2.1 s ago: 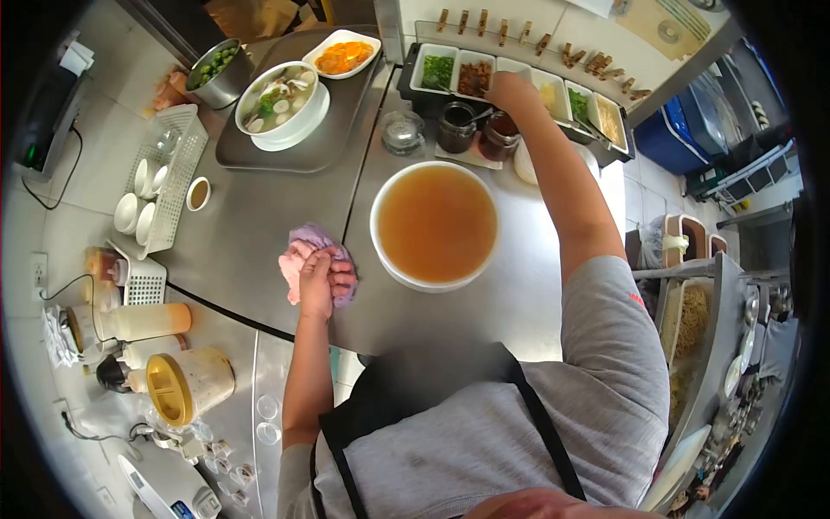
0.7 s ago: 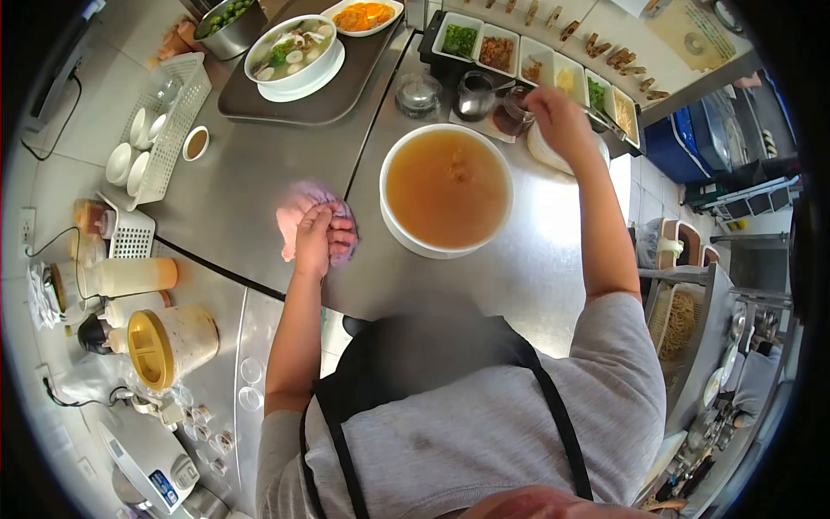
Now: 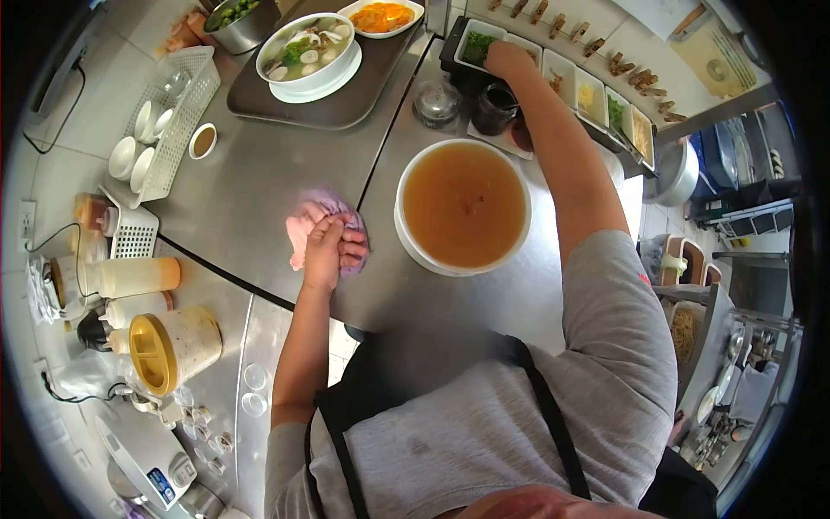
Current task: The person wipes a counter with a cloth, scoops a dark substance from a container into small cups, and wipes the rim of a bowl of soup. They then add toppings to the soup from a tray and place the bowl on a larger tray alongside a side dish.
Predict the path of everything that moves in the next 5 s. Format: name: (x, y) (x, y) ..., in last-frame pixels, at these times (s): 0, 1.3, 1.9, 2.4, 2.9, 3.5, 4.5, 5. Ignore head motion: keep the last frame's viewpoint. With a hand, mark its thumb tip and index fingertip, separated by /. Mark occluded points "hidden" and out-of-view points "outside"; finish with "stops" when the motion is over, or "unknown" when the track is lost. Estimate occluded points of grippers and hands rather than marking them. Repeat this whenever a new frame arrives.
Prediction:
white bowl of orange broth with underplate: (463, 206) (463, 206) (463, 206) (464, 207) (458, 209) (422, 208) (308, 189) (270, 178)
pink and purple cloth: (326, 231) (326, 231) (326, 231) (326, 231) (324, 256) (335, 278) (342, 291) (338, 286)
left hand: (336, 219)/(349, 219) (337, 219)/(350, 219) (338, 222)/(348, 218) (345, 238)/(325, 213) (332, 275)/(323, 255) (337, 298)/(321, 275) (345, 315)/(327, 291) (345, 314)/(328, 292)
right hand: (490, 59)/(493, 57) (537, 128)/(533, 123) (510, 60)/(517, 57) (527, 193)/(516, 177) (529, 208)/(509, 199) (490, 212)/(481, 188) (357, 193)/(364, 166) (311, 179)/(335, 152)

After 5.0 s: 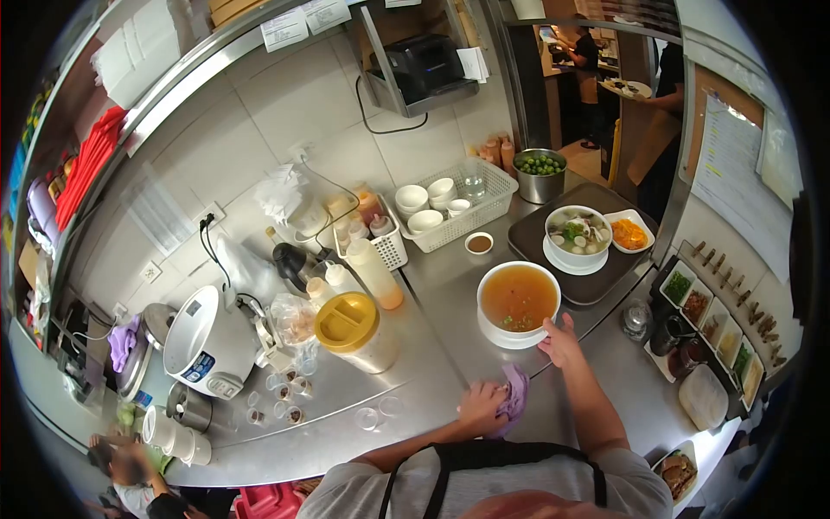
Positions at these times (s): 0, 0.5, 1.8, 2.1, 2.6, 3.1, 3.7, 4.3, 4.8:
wooden clothespin: hidden hidden hidden (720, 262) (576, 307) (571, 311) (566, 316) stops
left hand: (503, 415)/(505, 394) (503, 414)/(505, 392) (507, 410)/(512, 393) (503, 410)/(512, 389) (501, 409)/(507, 391) (503, 412)/(506, 397) (514, 394)/(511, 379) (468, 459)/(484, 449) (432, 457)/(447, 457)
right hand: (546, 320)/(564, 315) (569, 320)/(578, 320) (740, 278)/(742, 271) (724, 258)/(728, 255) (584, 301)/(584, 307) (576, 359)/(577, 357) (523, 389)/(527, 372) (521, 394)/(522, 383) (523, 392)/(528, 380)

